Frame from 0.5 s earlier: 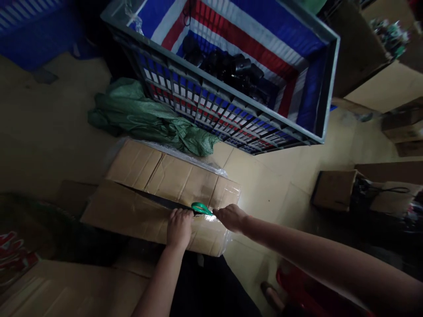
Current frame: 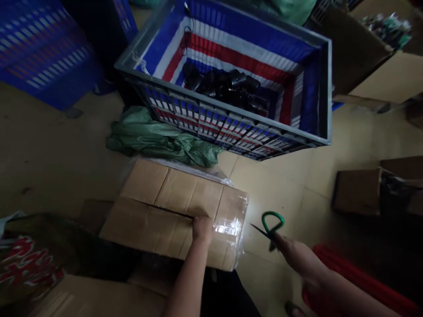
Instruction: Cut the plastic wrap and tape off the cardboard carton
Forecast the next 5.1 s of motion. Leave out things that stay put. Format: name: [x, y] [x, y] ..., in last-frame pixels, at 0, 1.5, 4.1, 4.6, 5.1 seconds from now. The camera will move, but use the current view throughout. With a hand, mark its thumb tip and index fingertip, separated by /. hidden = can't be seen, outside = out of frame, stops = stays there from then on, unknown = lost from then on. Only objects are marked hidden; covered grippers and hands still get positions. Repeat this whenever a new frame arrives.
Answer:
scissors with red and green handles: [270, 235] [274, 227] hidden hidden [193, 197]
taped cardboard carton: [176, 214] [174, 210] [191, 226] [178, 224] [163, 222]
left hand: [213, 227]/[211, 226] [211, 234]/[216, 230] [182, 217]/[169, 217] unknown
right hand: [281, 246]/[270, 245] [279, 236]/[278, 236] unknown

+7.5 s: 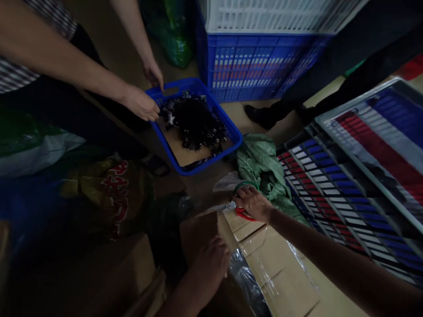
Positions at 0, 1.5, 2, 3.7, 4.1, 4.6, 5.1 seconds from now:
scissors with red and green handles: [231, 206] outside outside outside outside outside hidden
taped cardboard carton: [248, 269] [241, 251] [272, 280] outside [290, 313] outside outside
left hand: [230, 274]/[225, 265] outside outside outside outside outside outside
right hand: [239, 211]/[231, 199] outside outside outside outside outside unknown

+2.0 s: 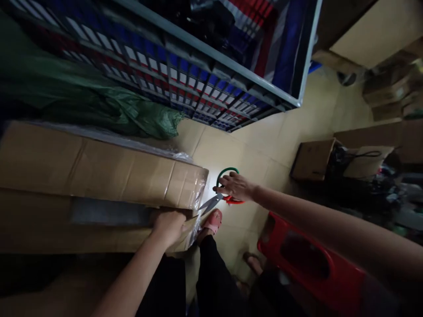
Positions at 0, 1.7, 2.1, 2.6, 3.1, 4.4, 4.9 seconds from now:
scissors with red and green handles: [221, 195] [228, 228] [199, 244] [206, 238] hidden [192, 232] [193, 232]
taped cardboard carton: [102, 198] [110, 216] [117, 207] [162, 196] [163, 191] [171, 194] [167, 194]
left hand: [184, 229]/[181, 231] [195, 232]/[190, 237] [183, 208]/[187, 211] [199, 205]/[188, 212] [200, 205]/[189, 208] [191, 207]/[195, 210] [189, 207]/[193, 210]
right hand: [225, 199]/[214, 190] [227, 231]/[219, 225] [200, 257]/[192, 242] [216, 244]/[193, 251] unknown

